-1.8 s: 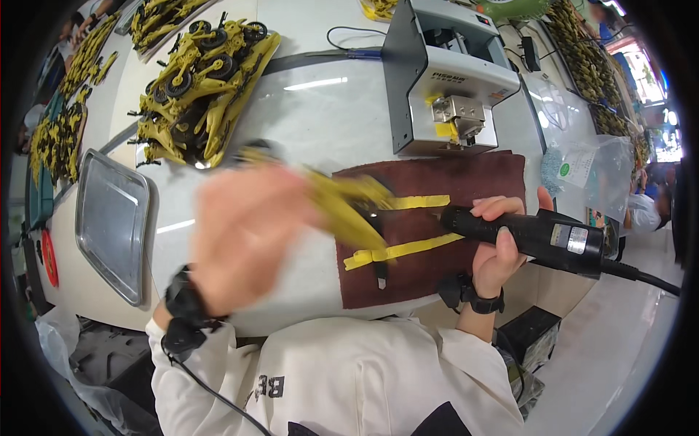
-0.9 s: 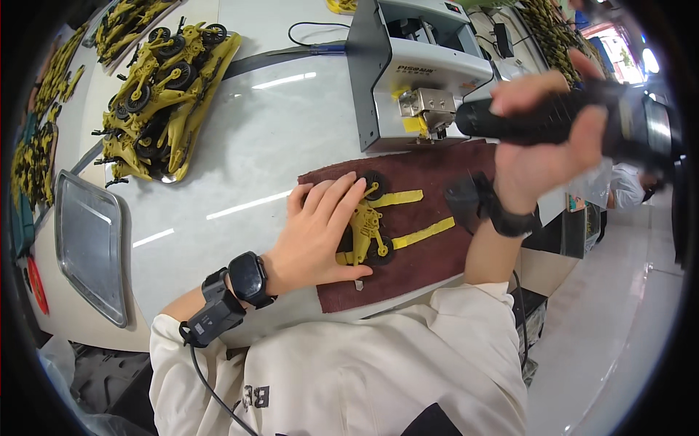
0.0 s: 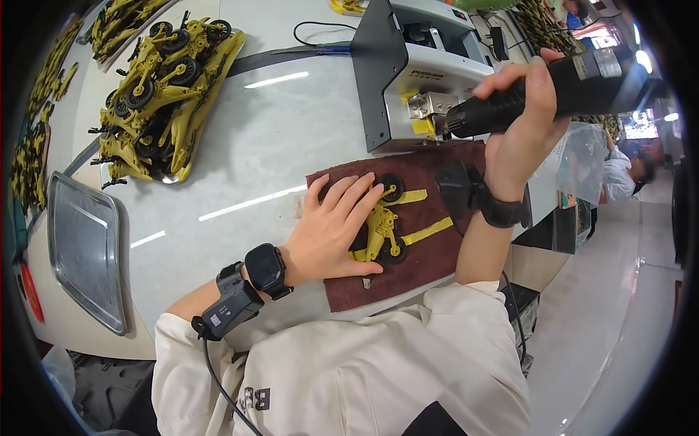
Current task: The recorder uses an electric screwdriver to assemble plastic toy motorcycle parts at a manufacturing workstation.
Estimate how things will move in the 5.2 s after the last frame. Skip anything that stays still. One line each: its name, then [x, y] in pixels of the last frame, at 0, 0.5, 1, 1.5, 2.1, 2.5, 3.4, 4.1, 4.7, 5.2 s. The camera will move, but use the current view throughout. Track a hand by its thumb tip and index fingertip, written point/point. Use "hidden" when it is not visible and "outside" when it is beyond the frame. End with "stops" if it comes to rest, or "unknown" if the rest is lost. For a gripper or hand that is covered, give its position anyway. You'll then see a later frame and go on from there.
black electric screwdriver: [541, 94] [514, 216] [506, 174] [484, 159] [544, 168] [538, 144] [508, 179] [492, 239] [560, 200] [539, 225]
right hand: [537, 63]/[538, 44] [513, 237]/[505, 132] [510, 180]/[497, 114] [478, 155]/[464, 106] [601, 197]/[572, 100] [554, 150]/[515, 89] [504, 188]/[501, 128] [480, 295]/[502, 168] [614, 222]/[576, 155] [548, 248]/[534, 158]

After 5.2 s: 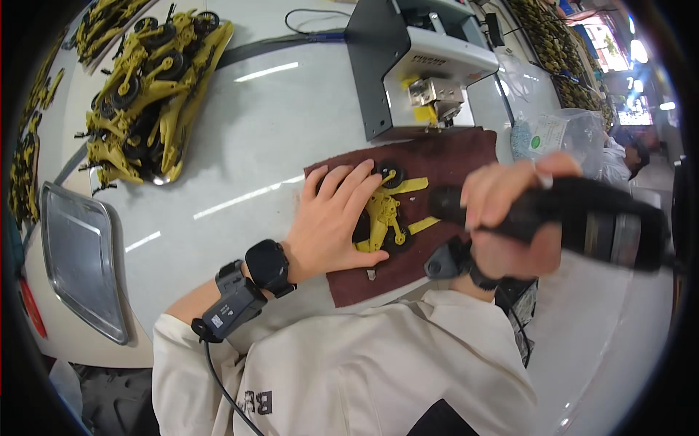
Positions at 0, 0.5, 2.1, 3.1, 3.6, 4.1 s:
black electric screwdriver: [552, 217] [509, 204] [522, 242] [512, 288] [496, 284] [492, 292]
right hand: [561, 241]/[544, 148] [475, 212]/[475, 152] [516, 265]/[514, 208] [501, 338]/[522, 241] [454, 330]/[493, 251] [445, 339]/[477, 267]

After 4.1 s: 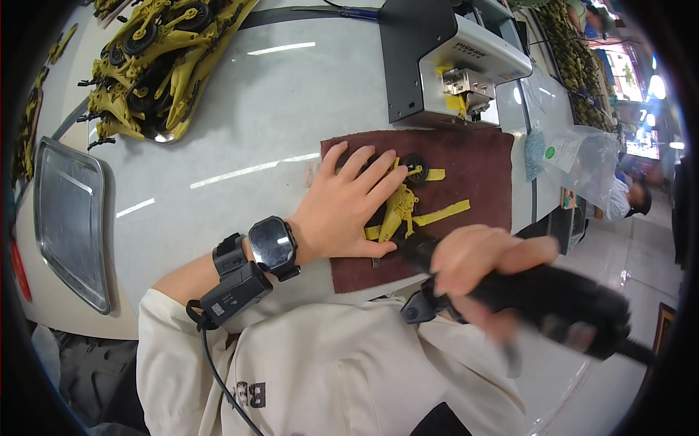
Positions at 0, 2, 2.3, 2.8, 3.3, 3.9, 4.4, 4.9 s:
black electric screwdriver: [524, 292] [545, 172] [545, 175] [558, 225] [557, 214] [572, 245] [568, 226] [570, 211]
yellow toy motorcycle: [399, 203] hidden [400, 202] [396, 201] [400, 201] [380, 204] [86, 234] [97, 248]
right hand: [468, 338]/[515, 265] [591, 221]/[538, 117] [595, 225]/[548, 122] [613, 273]/[607, 179] [607, 251]/[589, 158] [613, 280]/[611, 220] [604, 258]/[600, 188] [612, 251]/[600, 160]

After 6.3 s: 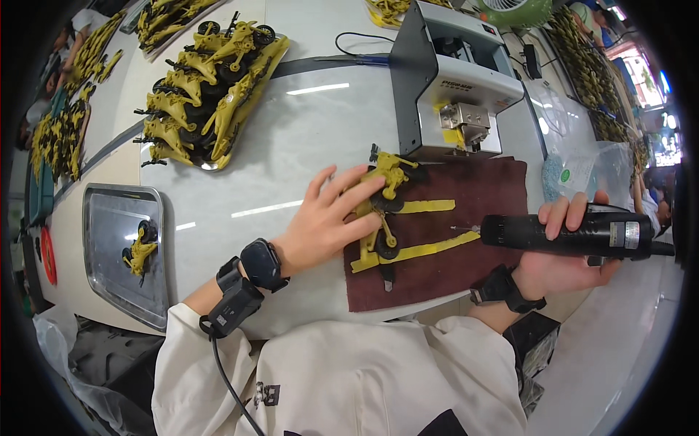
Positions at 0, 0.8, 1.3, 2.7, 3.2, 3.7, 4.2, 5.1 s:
black electric screwdriver: [568, 233] [574, 242] [556, 210] [517, 175] [576, 204] [561, 116] [515, 224] [578, 122]
yellow toy motorcycle: [369, 227] [389, 237] [401, 233] stops
yellow toy motorcycle: [390, 177] [344, 122] stops
left hand: [359, 226]/[370, 218] [379, 261]/[408, 226] [404, 275]/[407, 199] [406, 273]/[404, 198] [400, 271]/[402, 197] [398, 269]/[403, 198] [400, 270]/[405, 198] [401, 271]/[409, 201]
right hand: [621, 265]/[601, 180] [624, 281]/[618, 193] [612, 250]/[567, 138] [492, 187]/[502, 139] [624, 231]/[615, 153] [571, 99]/[553, 68] [526, 269]/[527, 159] [612, 108]/[591, 71]

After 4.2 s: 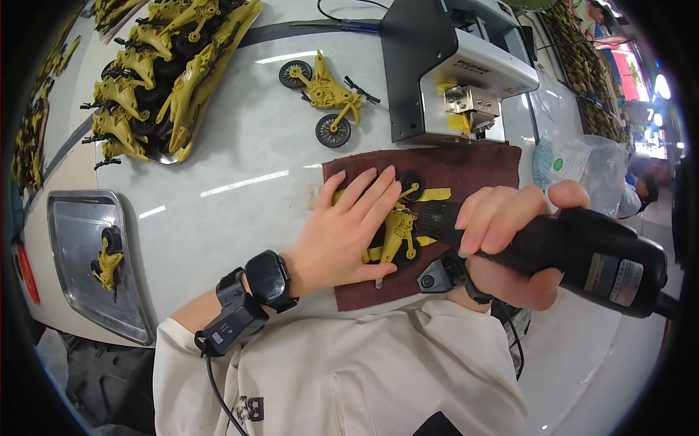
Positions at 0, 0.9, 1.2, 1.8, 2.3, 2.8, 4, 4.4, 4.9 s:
black electric screwdriver: [546, 246] [610, 135] [608, 159] [541, 278] [540, 247] [587, 222] [529, 291] [518, 285] [598, 156]
yellow toy motorcycle: [398, 223] [400, 223] [405, 223] hidden hidden hidden [398, 210] stops
right hand: [552, 296]/[566, 173] [648, 134]/[629, 87] [653, 179]/[635, 114] [532, 332]/[553, 240] [535, 283]/[543, 201] [622, 248]/[619, 168] [499, 342]/[535, 259] [471, 326]/[504, 254] [642, 160]/[614, 98]

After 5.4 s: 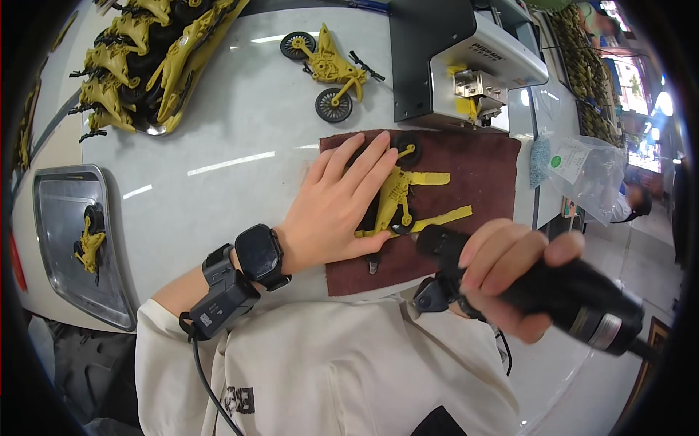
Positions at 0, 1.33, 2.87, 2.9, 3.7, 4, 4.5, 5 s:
black electric screwdriver: [535, 283] [539, 162] [539, 175] [539, 174] [549, 181] [547, 176] [546, 177] [545, 172]
yellow toy motorcycle: [393, 190] [387, 207] [51, 260] stops
yellow toy motorcycle: [331, 70] [331, 70] [336, 63] [322, 55] [397, 178] [393, 186] stops
left hand: [379, 231]/[395, 152] [374, 242]/[395, 169] [304, 77]/[333, 32] [300, 77]/[324, 26] [373, 255]/[395, 183] [384, 237]/[398, 149] [387, 235]/[387, 125] [385, 221]/[386, 120]
right hand: [525, 352]/[563, 253] [505, 154]/[526, 129] [496, 161]/[545, 136] [494, 160]/[543, 135] [508, 163]/[551, 143] [510, 157]/[555, 144] [561, 191]/[558, 147] [551, 173]/[553, 142]

